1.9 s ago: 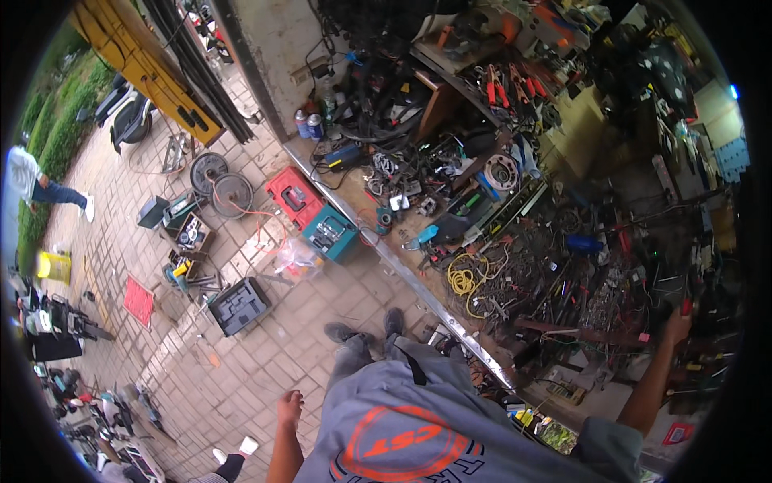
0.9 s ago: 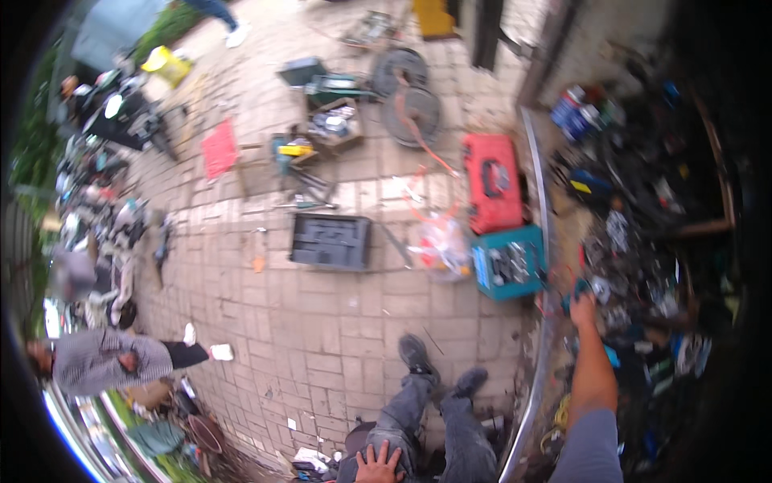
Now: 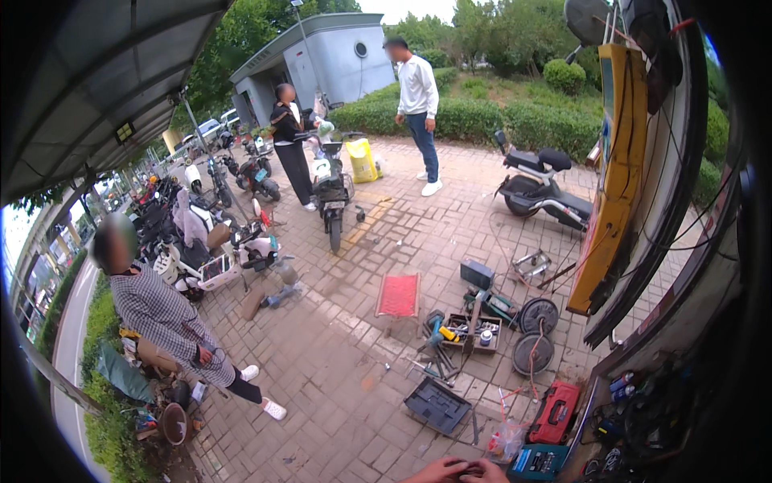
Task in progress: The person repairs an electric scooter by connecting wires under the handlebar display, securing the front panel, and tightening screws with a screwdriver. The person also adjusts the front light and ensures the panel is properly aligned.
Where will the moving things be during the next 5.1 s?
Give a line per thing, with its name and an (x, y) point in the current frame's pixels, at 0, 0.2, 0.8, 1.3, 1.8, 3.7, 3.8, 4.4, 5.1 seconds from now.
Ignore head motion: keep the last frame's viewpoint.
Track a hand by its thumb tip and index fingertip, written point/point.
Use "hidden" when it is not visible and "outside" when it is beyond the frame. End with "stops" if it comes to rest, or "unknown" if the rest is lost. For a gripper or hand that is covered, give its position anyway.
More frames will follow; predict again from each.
black electrical tape roll: (473, 471) (437, 451) (305, 321) (300, 223) (328, 180) (356, 159) (354, 161) (346, 165) (342, 167)
left hand: (466, 463)/(474, 462) (428, 444)/(438, 446) (312, 333)/(319, 334) (298, 242)/(300, 236) (327, 194)/(326, 191) (355, 171)/(355, 173) (354, 172)/(353, 174) (344, 177)/(341, 177) (344, 172)/(342, 172)
right hand: (460, 475)/(462, 466) (437, 460)/(433, 450) (319, 341)/(319, 335) (308, 245)/(310, 241) (333, 195)/(337, 197) (361, 162)/(361, 163) (359, 163)/(360, 165) (349, 167)/(348, 169) (345, 171)/(346, 172)

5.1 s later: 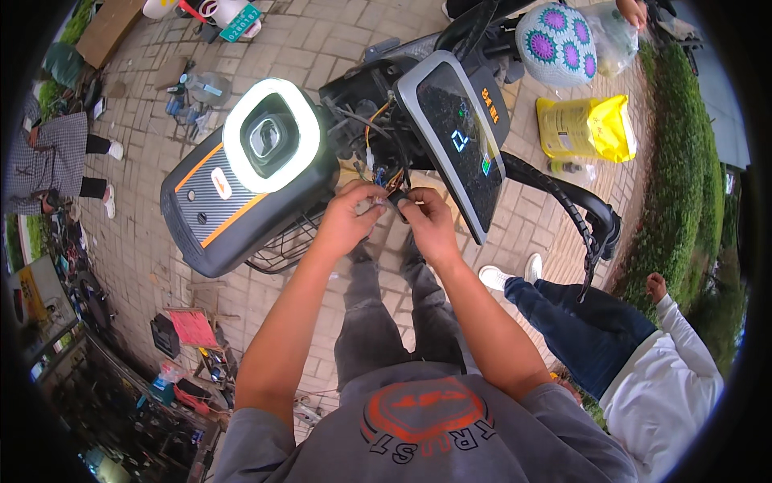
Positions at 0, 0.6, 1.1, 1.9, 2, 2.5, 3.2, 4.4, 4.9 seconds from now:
black electrical tape roll: (399, 199) (402, 199) (404, 201) (401, 200) (400, 200) (402, 207) (411, 202) (384, 181) (383, 182)
bundle of colored wires with connectors: (387, 182) (386, 182) (386, 184) (385, 180) (385, 179) (387, 181) (393, 179) (377, 174) (369, 187)
left hand: (383, 206)/(384, 193) (388, 207)/(388, 195) (389, 209)/(390, 196) (383, 210)/(392, 189) (384, 209)/(394, 189) (385, 203)/(391, 191) (397, 186)/(404, 190) (375, 169)/(379, 167) (379, 159)/(378, 166)
right hand: (402, 202)/(405, 199) (410, 204)/(410, 196) (412, 206)/(411, 198) (406, 206)/(405, 199) (406, 207)/(405, 199) (419, 214)/(414, 203) (418, 217)/(418, 198) (393, 188)/(390, 184) (373, 199)/(386, 184)

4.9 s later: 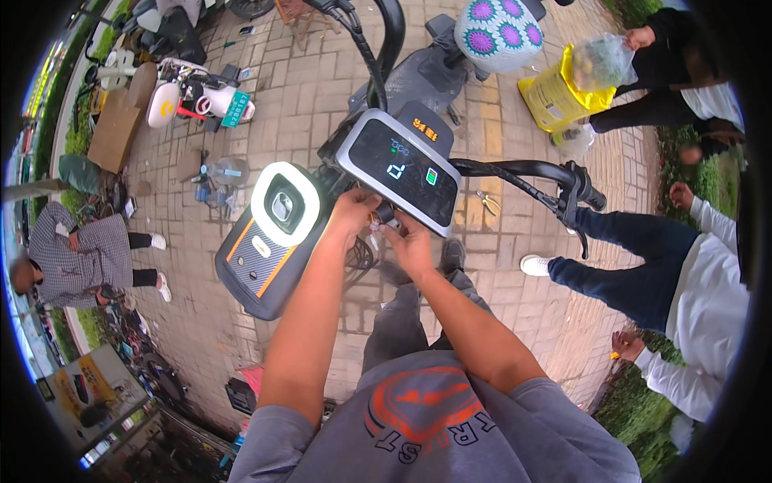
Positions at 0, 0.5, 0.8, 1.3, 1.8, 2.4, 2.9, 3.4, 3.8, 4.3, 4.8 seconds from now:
black electrical tape roll: (385, 213) (396, 218) (399, 222) (393, 227) (392, 222) (391, 216) (411, 226) (419, 230) (413, 231) (440, 308) (489, 274)
bundle of colored wires with connectors: (373, 220) (382, 213) (386, 214) (385, 221) (381, 212) (376, 224) (390, 224) (391, 221) (391, 219) (391, 216) (382, 215)
left hand: (376, 195)/(378, 201) (385, 207)/(382, 200) (390, 221)/(386, 201) (380, 212)/(383, 214) (379, 204)/(379, 201) (373, 199)/(375, 199) (393, 219)/(395, 221) (392, 219)/(395, 221) (387, 218)/(390, 218) (396, 223)/(396, 226) (396, 226)/(382, 221)
right hand: (380, 228)/(388, 213) (394, 224)/(394, 209) (397, 231)/(398, 216) (398, 227)/(403, 225) (385, 206)/(390, 198) (383, 228)/(392, 208) (399, 239)/(404, 221) (397, 241)/(403, 218) (389, 242)/(386, 220) (429, 319)/(433, 299) (483, 285)/(484, 270)

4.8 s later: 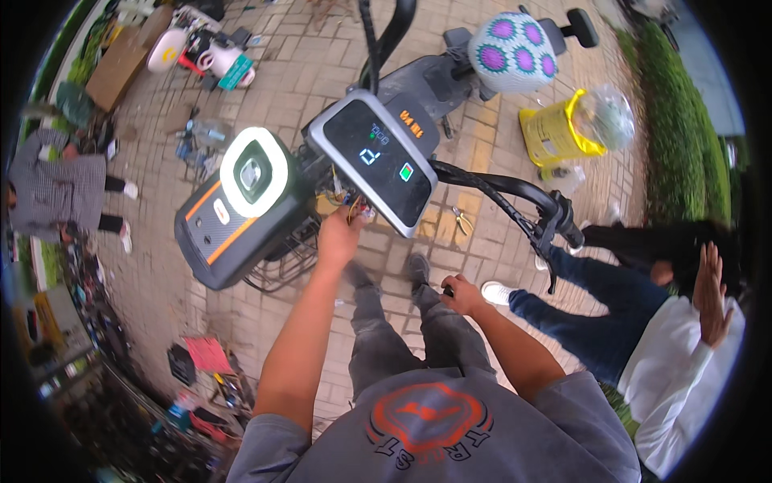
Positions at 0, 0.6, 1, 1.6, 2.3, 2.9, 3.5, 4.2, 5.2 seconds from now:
black electrical tape roll: (449, 290) (422, 294) (392, 277) (377, 254) (382, 280) hidden hidden hidden hidden
black fabric pouch: hidden hidden hidden (395, 187) (386, 203) (397, 218) (385, 228) (375, 216) (376, 209)
left hand: (363, 220)/(350, 212) (471, 383)/(470, 384) (382, 321)/(380, 319) (328, 276)/(326, 278) (365, 247)/(359, 238) (325, 180)/(324, 158) (365, 173)/(362, 165) (360, 171)/(359, 160) (369, 174)/(364, 166)
right hand: (441, 300)/(445, 285) (421, 304)/(428, 289) (405, 283)/(402, 267) (381, 244)/(382, 231) (391, 192)/(390, 186) (397, 200)/(389, 176) (374, 210)/(364, 173) (377, 197)/(373, 181) (377, 186)/(373, 176)

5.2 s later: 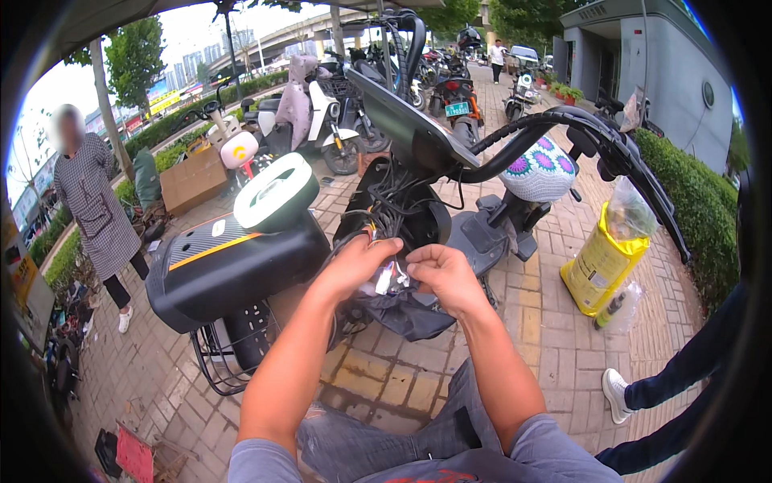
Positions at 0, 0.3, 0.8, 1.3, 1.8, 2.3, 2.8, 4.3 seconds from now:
black fabric pouch: (407, 313) (403, 310) (383, 311) (398, 306) (394, 310) (394, 300) (401, 297) (400, 286)
bundle of colored wires with connectors: (388, 278) (389, 279) (390, 277) (387, 275) (383, 270) (383, 258) (382, 259) hidden
left hand: (400, 244)/(394, 250) (401, 243)/(395, 253) (401, 236)/(393, 248) (403, 250)/(396, 250) (395, 246)/(393, 244) (388, 230)/(393, 235) (395, 241)/(396, 235) (376, 266)/(375, 253)
right hand: (409, 269)/(405, 262) (411, 271)/(406, 261) (407, 318)/(398, 307) (427, 285)/(418, 273) (412, 261)/(413, 253) (414, 246)/(412, 240) (413, 234)/(410, 229) (402, 240)/(404, 235)

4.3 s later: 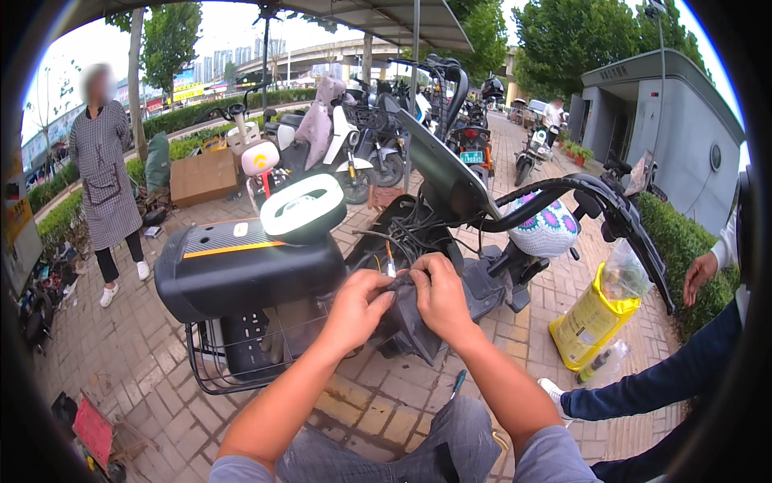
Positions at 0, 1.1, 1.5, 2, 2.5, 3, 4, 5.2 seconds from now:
black fabric pouch: (408, 318) (387, 303) (387, 300) (388, 293) (392, 296) (394, 305) (406, 270) (411, 272)
left hand: (388, 295)/(389, 283) (365, 274)/(371, 262) (368, 259)/(372, 254) (375, 267)/(385, 280) (404, 255)/(403, 265) (407, 276)/(402, 264) (414, 273)/(398, 247) (413, 267)/(407, 248)
right hand: (417, 275)/(420, 270) (410, 284)/(413, 274) (412, 283)/(413, 272) (413, 278)/(413, 271) (416, 266)/(416, 260) (403, 270)/(414, 269) (428, 236)/(436, 251) (429, 239)/(435, 252)

